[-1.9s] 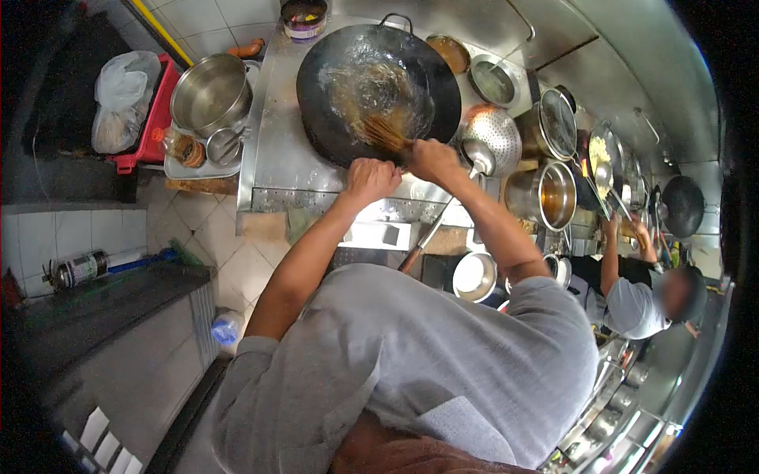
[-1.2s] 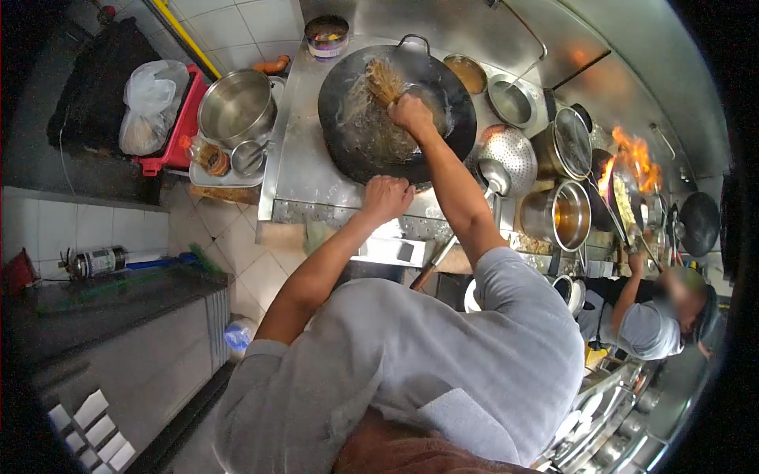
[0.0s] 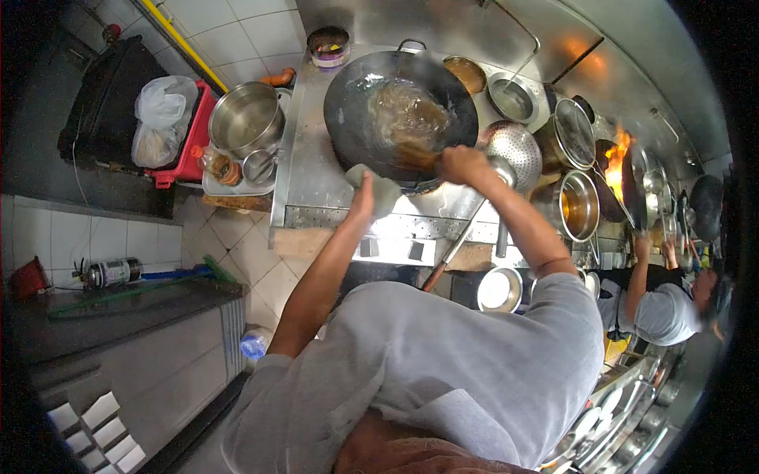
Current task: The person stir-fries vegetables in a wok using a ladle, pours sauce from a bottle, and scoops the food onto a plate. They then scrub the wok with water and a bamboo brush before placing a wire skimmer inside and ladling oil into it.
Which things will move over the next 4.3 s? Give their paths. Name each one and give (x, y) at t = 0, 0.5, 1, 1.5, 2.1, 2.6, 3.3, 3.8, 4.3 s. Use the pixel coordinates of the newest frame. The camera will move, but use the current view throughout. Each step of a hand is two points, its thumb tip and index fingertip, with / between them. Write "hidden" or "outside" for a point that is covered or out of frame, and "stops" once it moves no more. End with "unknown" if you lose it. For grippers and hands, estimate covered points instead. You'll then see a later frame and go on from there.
black wok: (401, 117) (394, 121) (395, 133) (421, 122) (428, 123) (389, 138) (411, 121) stops
bamboo wok brush: (421, 156) (397, 143) (469, 193) (451, 148) (434, 176) (455, 205) stops
green cloth: (376, 188) (368, 180) (342, 181) (383, 159) (381, 173) (335, 191) (386, 182) stops
long-handled steel ladle: (474, 218) (474, 218) (474, 218) (474, 218) (474, 218) (474, 218) (516, 187) (535, 164) (543, 141)
left hand: (368, 176)/(375, 185) (367, 168)/(367, 170) (347, 178)/(339, 165) (389, 161)/(355, 144) (391, 177)/(359, 157) (341, 183)/(322, 181) (388, 175)/(368, 181) (388, 176)/(363, 183) (392, 174)/(375, 180)
right hand: (434, 164)/(440, 156) (415, 159)/(420, 150) (467, 234)/(475, 222) (449, 187)/(465, 173) (440, 226)/(449, 191) (447, 240)/(469, 233) (486, 236)/(485, 243) (533, 132)/(537, 136) (564, 164)/(565, 165)

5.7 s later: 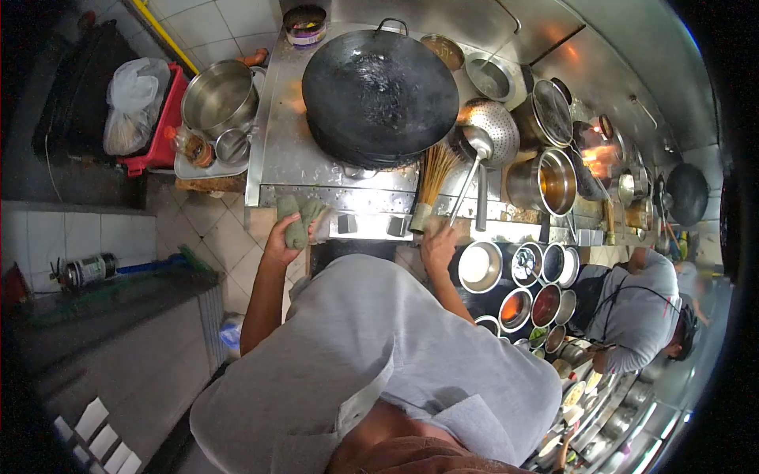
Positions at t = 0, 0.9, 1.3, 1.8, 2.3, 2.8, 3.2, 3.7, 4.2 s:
bamboo wok brush: (432, 184) (374, 88) (395, 110) (427, 103) (414, 111) (415, 114) (368, 129) (360, 118) (459, 172)
green cloth: (298, 219) (270, 242) (264, 252) (271, 246) (270, 248) (360, 170) (368, 158) (359, 152) (323, 155)
left hand: (293, 216)/(306, 211) (269, 246)/(275, 235) (263, 253)/(269, 243) (273, 246)/(273, 233) (275, 247)/(271, 234) (347, 152)/(366, 160) (365, 143)/(368, 148) (359, 145)/(349, 146) (331, 150)/(317, 137)
right hand: (430, 231)/(450, 223) (386, 98)/(394, 95) (405, 115)/(418, 107) (431, 113)/(435, 100) (424, 115)/(430, 108) (429, 121)/(430, 112) (403, 137)/(395, 123) (384, 138)/(382, 121) (455, 210)/(456, 200)

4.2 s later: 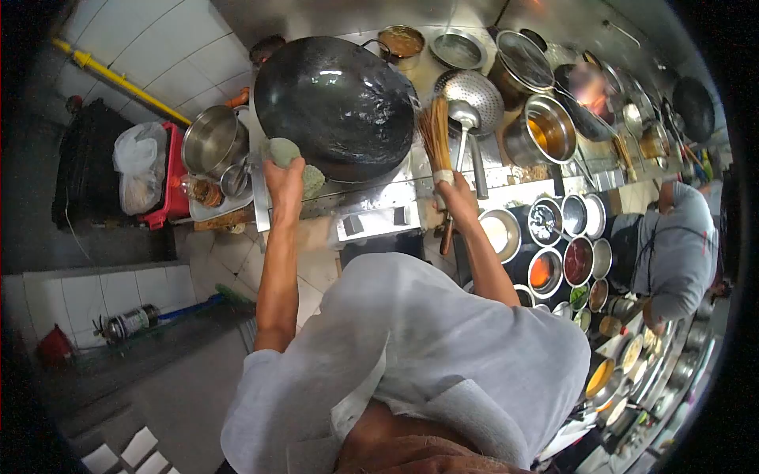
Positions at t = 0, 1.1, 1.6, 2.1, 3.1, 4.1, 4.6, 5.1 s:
black wok: (337, 104) (332, 112) (343, 96) (344, 95) (348, 94) stops
bamboo wok brush: (438, 145) (427, 43) (349, 0) (390, 63) (340, 117) (395, 26) (407, 72) (429, 167)
green cloth: (296, 164) (294, 166) (340, 154) (346, 154) (351, 155) stops
left hand: (301, 157)/(289, 150) (292, 158)/(276, 161) (338, 150)/(320, 159) (343, 151)/(325, 161) (348, 149)/(330, 160) stops
right hand: (439, 181)/(442, 173) (440, 79)/(444, 48) (352, 26)/(353, 1) (405, 81)/(408, 79) (359, 125)/(359, 121) (403, 45)/(414, 45) (421, 93)/(416, 83) (422, 193)/(445, 181)

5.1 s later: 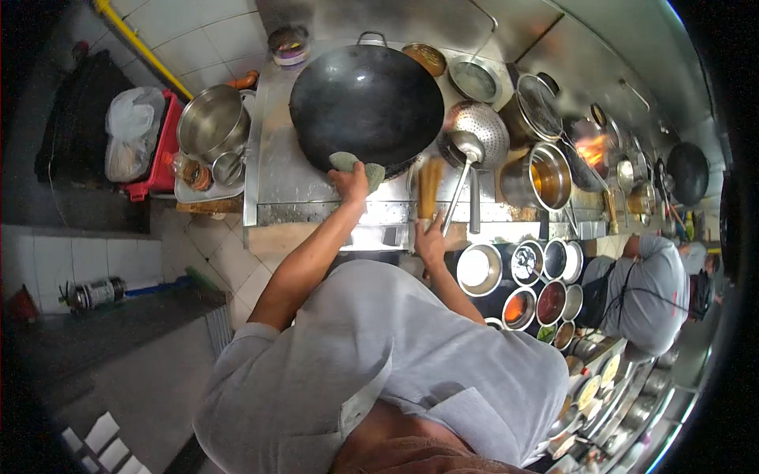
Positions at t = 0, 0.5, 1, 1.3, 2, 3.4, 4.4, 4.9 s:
green cloth: (358, 168) (329, 196) (309, 234) stops
long-handled steel ladle: (458, 191) (458, 193) (469, 181) (477, 115) (509, 181) (552, 322) (581, 230) (559, 218)
wire mesh skimmer: (540, 108) (540, 108) (540, 108) (540, 108) (540, 108) (526, 99) (472, 54) (304, 76)
left hand: (357, 162)/(334, 167) (328, 189)/(321, 189) (312, 234)/(293, 226) (308, 234)/(294, 227) (304, 228)/(300, 218) (583, 150)/(583, 156) (451, 175)/(450, 178) (318, 219)/(326, 220)
right hand: (419, 219)/(442, 211) (427, 259)/(440, 257) (431, 242)/(431, 247) (447, 171)/(447, 164) (451, 251)/(453, 255) (491, 352)/(489, 360) (534, 281)/(534, 277) (550, 256)/(550, 255)

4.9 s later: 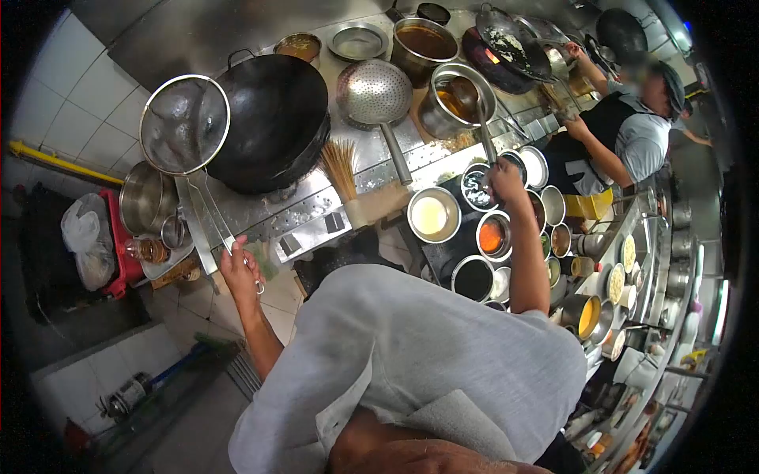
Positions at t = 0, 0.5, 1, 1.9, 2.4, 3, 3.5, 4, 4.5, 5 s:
long-handled steel ladle: (483, 128) (472, 127) (483, 124) (465, 67) (458, 58) (445, 58) (314, 127) (304, 127) (447, 57) (450, 60)
wire mesh skimmer: (185, 124) (198, 116) (202, 117) (234, 117) (241, 120) (255, 117) (254, 121) (253, 118) (263, 107) (262, 113)
left hand: (235, 242)/(246, 239) (225, 244)/(236, 242) (225, 233)/(237, 232) (260, 223)/(270, 224) (267, 223)/(277, 224) (267, 216)/(279, 217) (264, 218)/(276, 218) (264, 218)/(275, 219) (270, 210)/(282, 211) (273, 212)/(285, 214)
right hand: (491, 170)/(491, 169) (491, 140)/(494, 143) (487, 184)/(489, 173) (473, 92)/(473, 91) (486, 59)/(466, 59) (485, 66)/(478, 66) (393, 142)/(393, 145) (365, 198)/(358, 157) (456, 99)/(451, 90) (476, 64)/(483, 67)

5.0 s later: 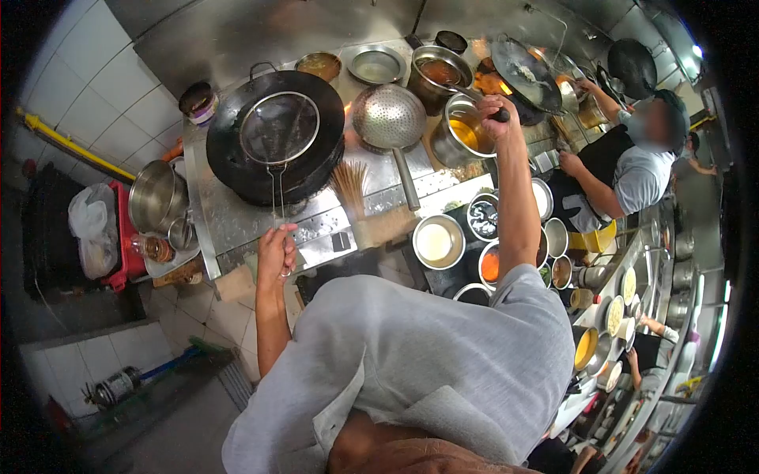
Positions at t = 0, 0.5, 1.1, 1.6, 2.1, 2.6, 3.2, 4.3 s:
long-handled steel ladle: (465, 91) (465, 89) (337, 149) (315, 138) (470, 86) (461, 92) (458, 92) (337, 115)
wire mesh skimmer: (280, 128) (273, 132) (264, 141) (262, 140) (278, 128) (282, 133) (284, 134) (265, 127)
right hand: (489, 96)/(495, 99) (503, 97)/(509, 101) (411, 170)/(416, 175) (378, 215)/(371, 174) (471, 124)/(469, 117) (488, 91)/(493, 96) (501, 103)/(507, 109) (397, 195)/(389, 156)

